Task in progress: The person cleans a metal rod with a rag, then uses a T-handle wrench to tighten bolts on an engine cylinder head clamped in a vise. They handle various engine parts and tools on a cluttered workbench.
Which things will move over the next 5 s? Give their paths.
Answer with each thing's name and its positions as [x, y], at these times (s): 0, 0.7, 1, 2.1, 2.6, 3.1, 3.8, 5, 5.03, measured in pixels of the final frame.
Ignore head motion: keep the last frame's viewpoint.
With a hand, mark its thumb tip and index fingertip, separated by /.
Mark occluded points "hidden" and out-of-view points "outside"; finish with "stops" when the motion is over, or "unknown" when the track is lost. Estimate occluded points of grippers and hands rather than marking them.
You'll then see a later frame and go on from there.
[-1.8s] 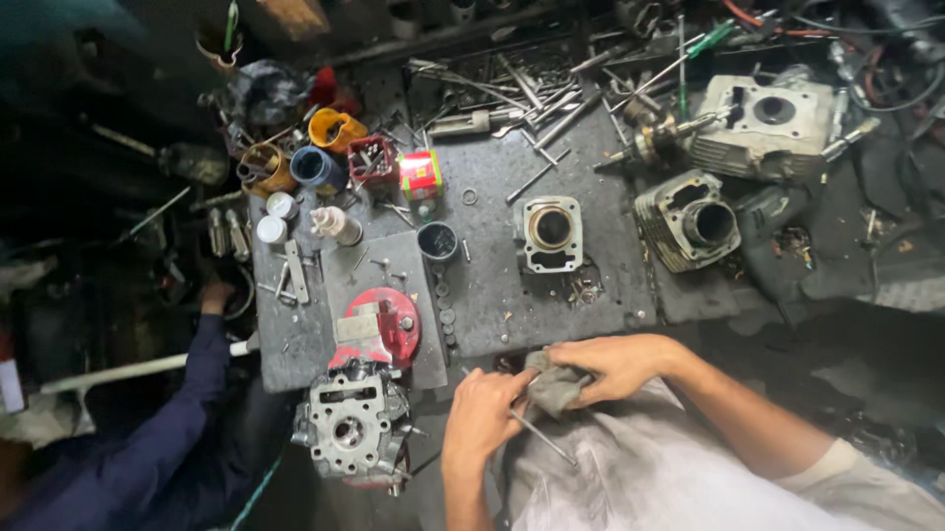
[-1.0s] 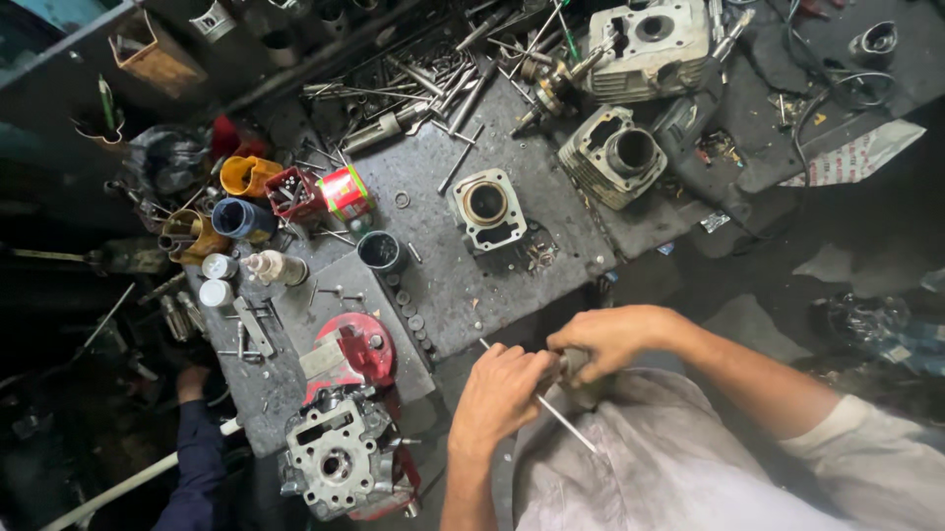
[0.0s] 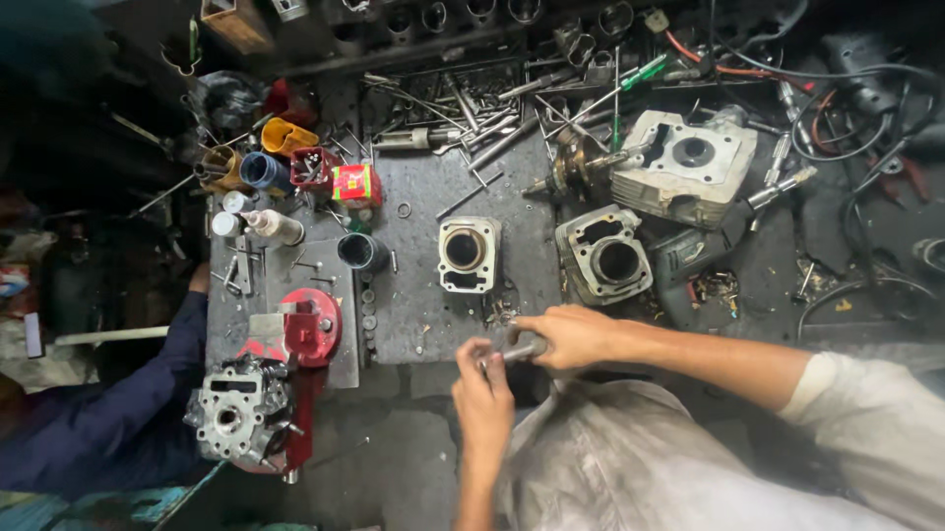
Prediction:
grey cloth rag: [526, 348] [520, 380] [511, 320] [524, 366] [515, 296] [515, 276] stops
steel T-handle wrench: [511, 355] [500, 382] [494, 316] [501, 376] [469, 429] [443, 434] [422, 395] [471, 285] [474, 284]
small finned cylinder block: [467, 254] [467, 254] [467, 254] [467, 254] [467, 254] [457, 238] [410, 164] stops
small round cutter head: hidden hidden hidden hidden [498, 429] [474, 426] [456, 385] [509, 288] [510, 289]
left hand: [496, 354]/[483, 343] [503, 380]/[485, 359] [481, 302]/[476, 312] [519, 371]/[498, 360] [437, 398]/[444, 419] [411, 404]/[426, 424] [369, 374]/[395, 387] [421, 235]/[447, 262] [421, 235]/[447, 263]
right hand: [540, 364]/[521, 339] [503, 397]/[500, 374] [503, 330]/[499, 322] [524, 363]/[508, 337] [552, 339]/[523, 297] [432, 254]/[448, 198] [443, 360]/[468, 416] [514, 313]/[516, 285] [515, 314]/[514, 284]

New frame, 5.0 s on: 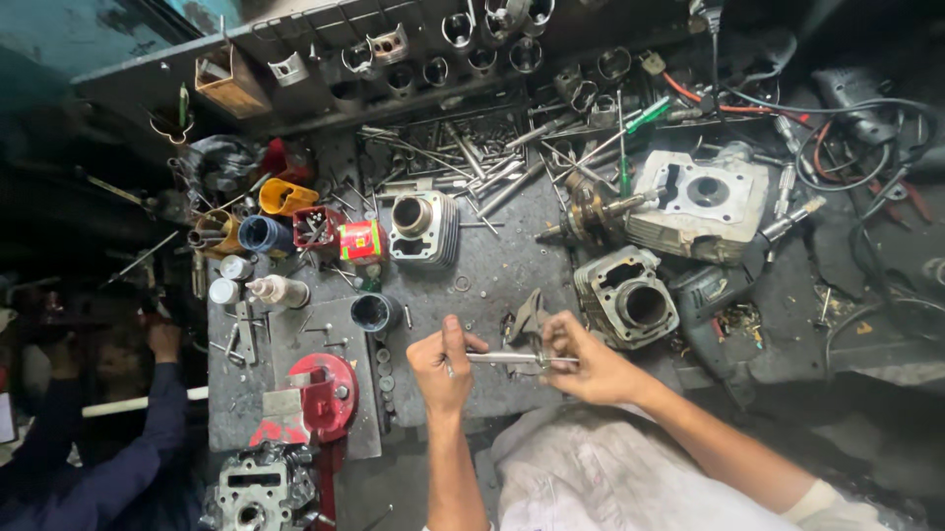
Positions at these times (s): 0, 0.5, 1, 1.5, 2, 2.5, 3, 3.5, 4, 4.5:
steel T-handle wrench: [505, 357] [503, 357] [502, 361] [488, 355] [480, 352] [475, 344] [444, 346] [444, 343] [511, 346] [519, 376]
small round cutter head: [543, 360] [542, 359] [545, 363] [582, 305] [572, 275] [557, 90] hidden hidden hidden hidden
left hand: [453, 315]/[478, 338] [454, 315]/[479, 339] [456, 321]/[479, 345] [437, 328]/[465, 345] [427, 345]/[465, 331] [455, 361]/[483, 344] [427, 369]/[452, 352] [426, 361]/[451, 345] [494, 341]/[503, 343] [502, 364]/[519, 361]
right hand: [546, 382]/[541, 350] [540, 380]/[536, 363] [540, 383]/[540, 351] [584, 317]/[580, 306] [577, 266]/[565, 257] [549, 105]/[566, 76] [604, 59]/[619, 11] [607, 42]/[615, 21] [522, 357]/[511, 340] [532, 387]/[527, 370]

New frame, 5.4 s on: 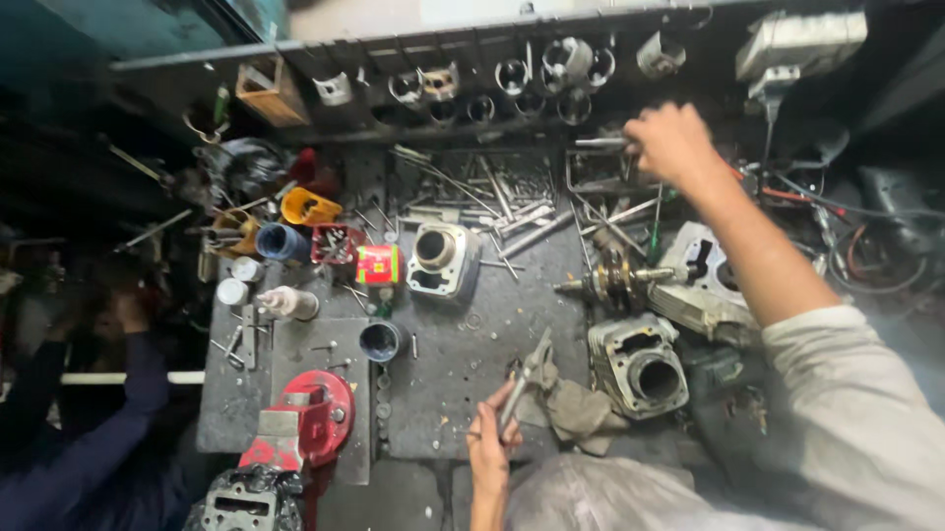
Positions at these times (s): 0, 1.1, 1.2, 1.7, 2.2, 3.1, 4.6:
steel T-handle wrench: [515, 395] [532, 366] [526, 365] [524, 362] [536, 357] [542, 356] [547, 353]
long dark metal hand tool: [613, 143] [677, 124] stops
left hand: [482, 405]/[512, 389] [504, 371]/[527, 363] [500, 370]/[522, 360] [497, 364]/[521, 356] [508, 358]/[531, 352] [517, 358]/[537, 354] [523, 351]/[542, 348]
right hand: [635, 157]/[637, 143] [618, 204]/[616, 184] [622, 203]/[622, 185] [640, 132]/[656, 120] [658, 183]/[657, 157] [696, 183]/[695, 144] [711, 186]/[694, 177]

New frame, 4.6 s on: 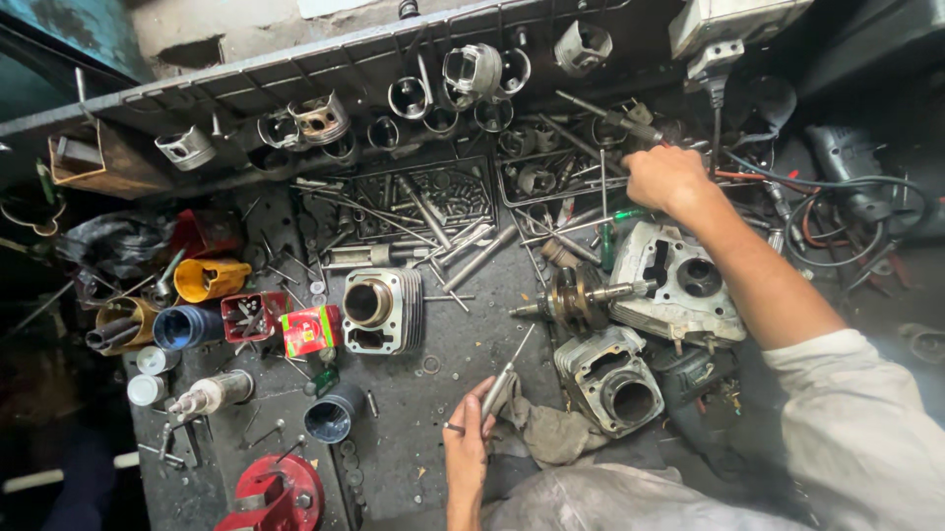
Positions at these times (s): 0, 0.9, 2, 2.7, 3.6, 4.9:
steel T-handle wrench: [498, 389] [448, 445] outside outside outside outside
left hand: [471, 396]/[493, 382] [448, 423]/[470, 404] outside outside outside outside
right hand: [641, 177]/[623, 167] [626, 182]/[626, 171] outside/[494, 521] outside outside outside

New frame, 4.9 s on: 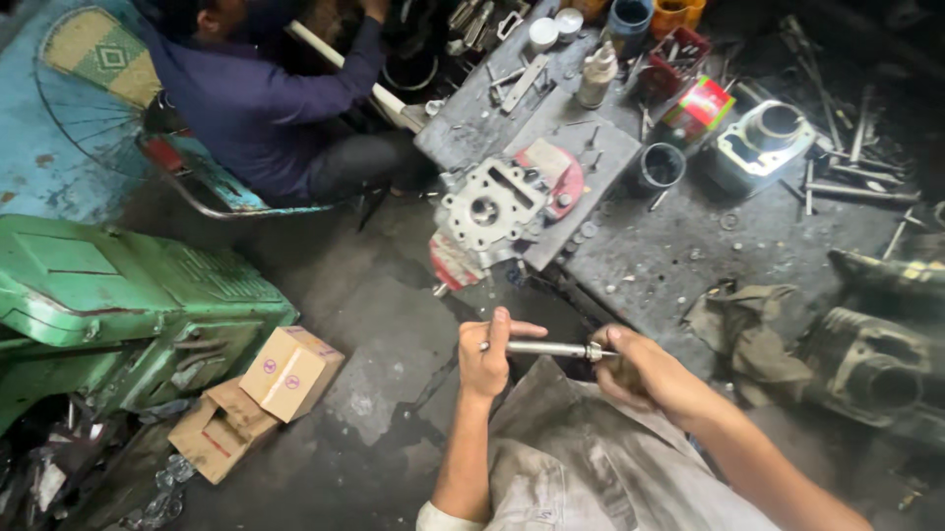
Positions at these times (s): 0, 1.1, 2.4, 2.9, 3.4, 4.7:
steel T-handle wrench: [543, 348] [788, 249] [696, 273] stops
small round cutter head: [594, 351] [769, 224] [751, 240] stops
left hand: [500, 311]/[537, 330] [668, 380]/[675, 332] [470, 242]/[461, 238] [436, 190]/[428, 172] [505, 261]/[532, 250] [471, 318]/[472, 322]
right hand: [625, 333]/[609, 370] [728, 278]/[730, 255] [545, 240]/[542, 228] [536, 192]/[555, 165] [455, 201]/[438, 197] [533, 235]/[532, 231]

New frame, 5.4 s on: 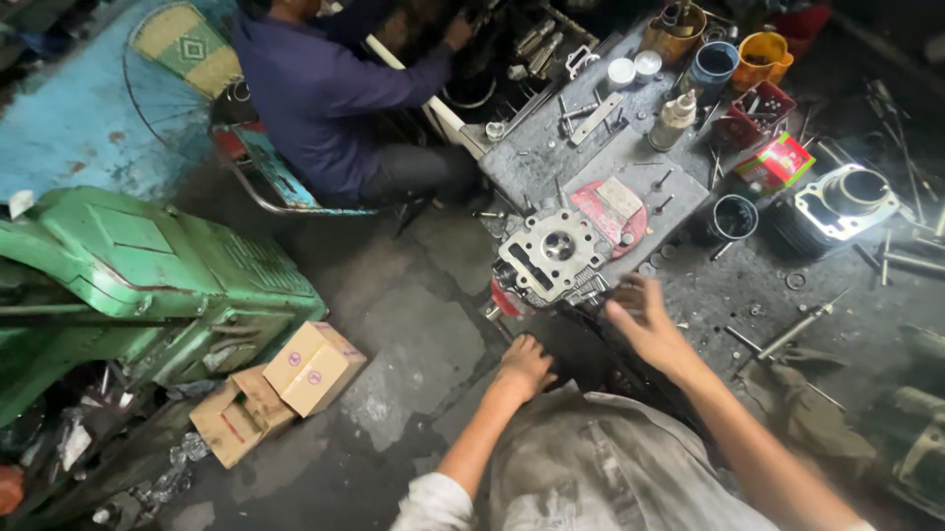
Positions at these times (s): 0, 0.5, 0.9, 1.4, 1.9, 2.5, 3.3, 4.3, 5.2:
steel T-handle wrench: [786, 336] [789, 337] [791, 338] [859, 317] [764, 302] [583, 274] [568, 265] stops
thin metal vise handle: [503, 329] [501, 333] [489, 337] [493, 329] [468, 314] hidden hidden hidden hidden
small round cutter head: [818, 313] [821, 314] [819, 317] hidden hidden [570, 250] [560, 248] stops
left hand: [553, 375]/[548, 354] [509, 345]/[520, 341] [471, 354]/[495, 340] [464, 330]/[475, 325] [451, 304]/[450, 301] [580, 247]/[526, 206] [563, 249]/[531, 211] stops
right hand: [612, 306]/[623, 278] [743, 368]/[776, 343] [749, 372]/[761, 347] [856, 313]/[873, 321] [757, 312]/[769, 279] [609, 308]/[605, 269] [604, 309]/[600, 271] [597, 301]/[592, 265] [601, 297]/[597, 265]

